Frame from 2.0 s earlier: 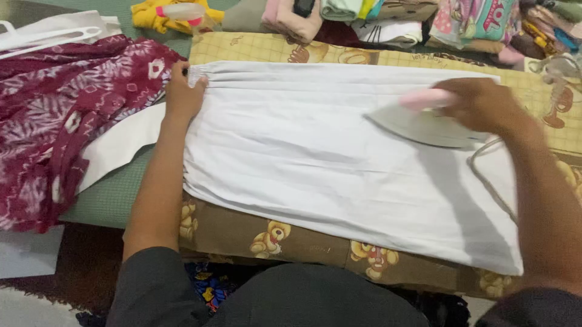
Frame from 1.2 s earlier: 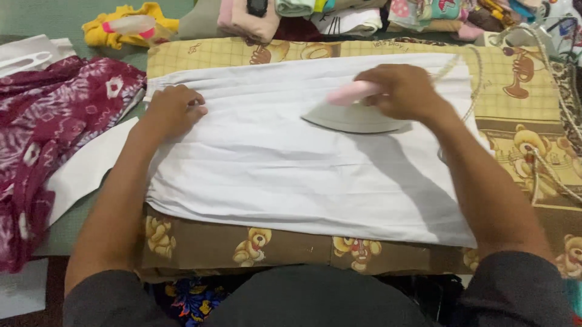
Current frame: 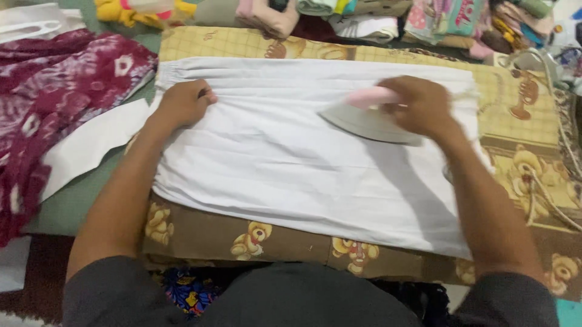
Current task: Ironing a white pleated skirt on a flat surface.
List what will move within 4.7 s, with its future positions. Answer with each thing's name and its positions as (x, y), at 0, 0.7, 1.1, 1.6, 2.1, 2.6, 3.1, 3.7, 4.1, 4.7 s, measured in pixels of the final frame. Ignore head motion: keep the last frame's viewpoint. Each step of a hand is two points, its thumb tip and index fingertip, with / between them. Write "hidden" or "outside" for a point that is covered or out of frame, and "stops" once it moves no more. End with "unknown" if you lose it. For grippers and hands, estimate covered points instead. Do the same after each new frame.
pink and white iron: (371, 118) (528, 119) (504, 91) (518, 96) (528, 99) stops
white pleated skirt: (314, 153) (310, 151) (326, 149) (324, 148) (326, 147) (312, 139) (315, 145) (322, 140) (335, 138) (333, 139)
left hand: (213, 99)/(207, 98) (199, 98)/(193, 97) (201, 100)/(194, 101) (188, 113)/(186, 110) (197, 112)/(194, 111) (195, 112)/(189, 109) (196, 108)/(192, 110) (197, 110)/(190, 105) (198, 122)/(196, 121) (201, 114)/(197, 113)
right hand: (381, 110)/(379, 85) (502, 123)/(511, 97) (485, 93)/(491, 72) unknown

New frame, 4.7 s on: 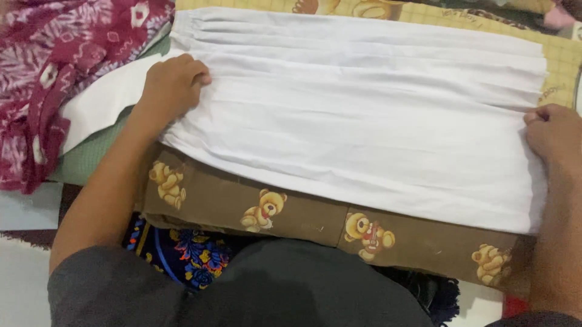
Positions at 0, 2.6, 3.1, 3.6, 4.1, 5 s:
white pleated skirt: (359, 116) (361, 107) (336, 96) (336, 93) (331, 99) (338, 99)
left hand: (206, 77)/(202, 75) (197, 90)/(193, 85) (206, 120)/(206, 106) (217, 96)/(212, 86) (222, 67)/(218, 66) (251, 63)/(250, 60)
right hand: (556, 118)/(559, 120) (537, 137)/(530, 137) (544, 174)/(557, 161) (556, 134)/(559, 135) outside (541, 100)/(545, 99)

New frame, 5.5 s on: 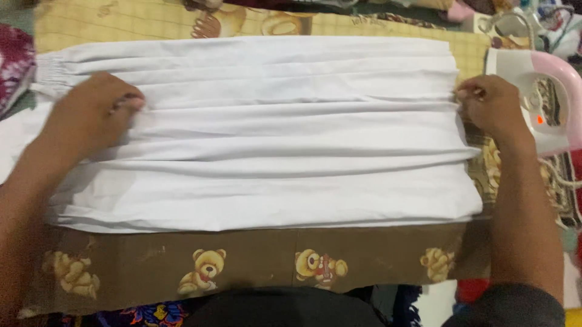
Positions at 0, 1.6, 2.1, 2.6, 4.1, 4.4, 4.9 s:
white pleated skirt: (259, 134) (291, 122) (290, 120) (286, 121) (249, 128) stops
left hand: (135, 111)/(133, 107) (119, 121)/(116, 118) (116, 118)/(111, 118) (115, 130)/(112, 126) (192, 146)/(191, 119) (243, 162)/(246, 121) (238, 159)/(238, 120)
right hand: (460, 92)/(461, 90) (455, 105)/(457, 105) unknown

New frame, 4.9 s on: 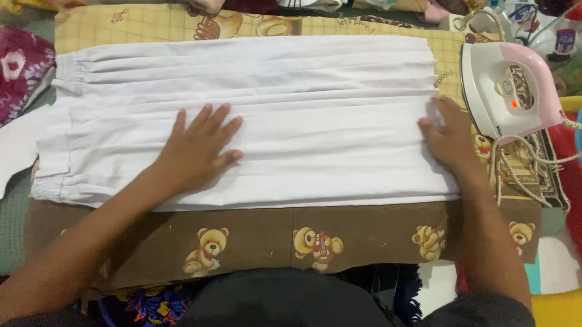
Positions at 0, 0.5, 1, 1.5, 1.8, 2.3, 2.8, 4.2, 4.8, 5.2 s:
white pleated skirt: (250, 125) (254, 118) (253, 119) (254, 123) (239, 119) (246, 122) (244, 121) (274, 131) (263, 128) (265, 124)
left hand: (238, 155)/(239, 119) (140, 143)/(138, 139) (139, 143)/(134, 136) (144, 135)/(138, 131) (162, 143)/(150, 134) (180, 158)/(172, 142) (170, 202)/(176, 187) (158, 128)/(143, 95) (42, 100)/(19, 93) (52, 88)/(37, 82)
right hand: (421, 121)/(428, 100) (439, 116)/(442, 111) (455, 115)/(452, 112) (438, 113)/(444, 118) (443, 118)/(447, 114) (451, 123)/(460, 122) (431, 165)/(445, 156) (398, 99)/(407, 89) (399, 107)/(409, 90) (401, 103)/(412, 88)

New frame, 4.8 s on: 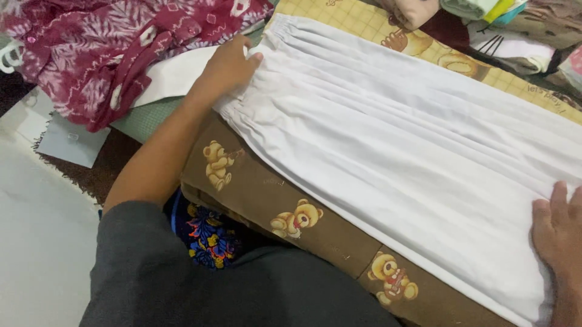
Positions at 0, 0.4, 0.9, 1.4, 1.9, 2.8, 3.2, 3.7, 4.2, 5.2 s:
pink and white iron: outside outside outside outside outside (511, 161) (481, 158) (359, 112) (365, 119) (406, 135)
white pleated skirt: (414, 154) (415, 153) (413, 152) (401, 143) (401, 143) (401, 143) (401, 143) (406, 158) (398, 155) (400, 159)
left hand: (260, 56)/(247, 45) (264, 51)/(256, 43) (292, 17)/(284, 17) (316, 85)/(322, 62) (318, 105)/(326, 83) (319, 101)/(323, 80) (342, 94)/(348, 66) (278, 53)/(274, 21) (276, 55)/(266, 40) (277, 66)/(278, 45)
right hand: (538, 207)/(559, 196) (545, 204)/(567, 196) (534, 207)/(551, 195) (544, 197)/(571, 181) outside (521, 164)/(537, 137) (506, 162)/(522, 139) (387, 105)/(397, 77) (408, 116)/(410, 81) (436, 137)/(441, 103)

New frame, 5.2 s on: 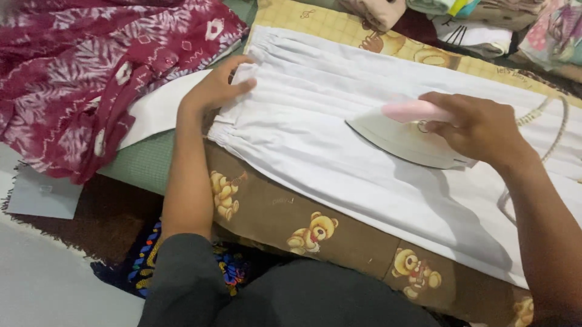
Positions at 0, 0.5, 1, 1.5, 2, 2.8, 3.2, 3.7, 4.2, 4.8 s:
pink and white iron: (407, 134) (315, 114) (371, 125) (312, 113) (368, 132) (346, 123) (314, 106) (339, 117) (299, 101) (361, 120)
white pleated skirt: (396, 156) (392, 147) (382, 149) (379, 147) (375, 149) (370, 150) (372, 145) (373, 149) (379, 148) (378, 149)
left hand: (255, 83)/(252, 62) (252, 80)/(259, 70) (239, 78)/(236, 66) (239, 76)/(233, 74) (245, 94)/(244, 64) (248, 85)/(241, 74) (246, 77)/(245, 71) (245, 79)/(247, 71) (245, 78)/(248, 70) (248, 82)/(254, 68)
right hand: (422, 129)/(420, 97) (326, 104)/(315, 74) (395, 115)/(391, 83) (337, 103)/(328, 74) (395, 118)/(388, 88) (368, 112)/(363, 82) (338, 93)/(332, 63) (365, 105)/(358, 74) (318, 88)/(309, 57) (381, 109)/(378, 77)

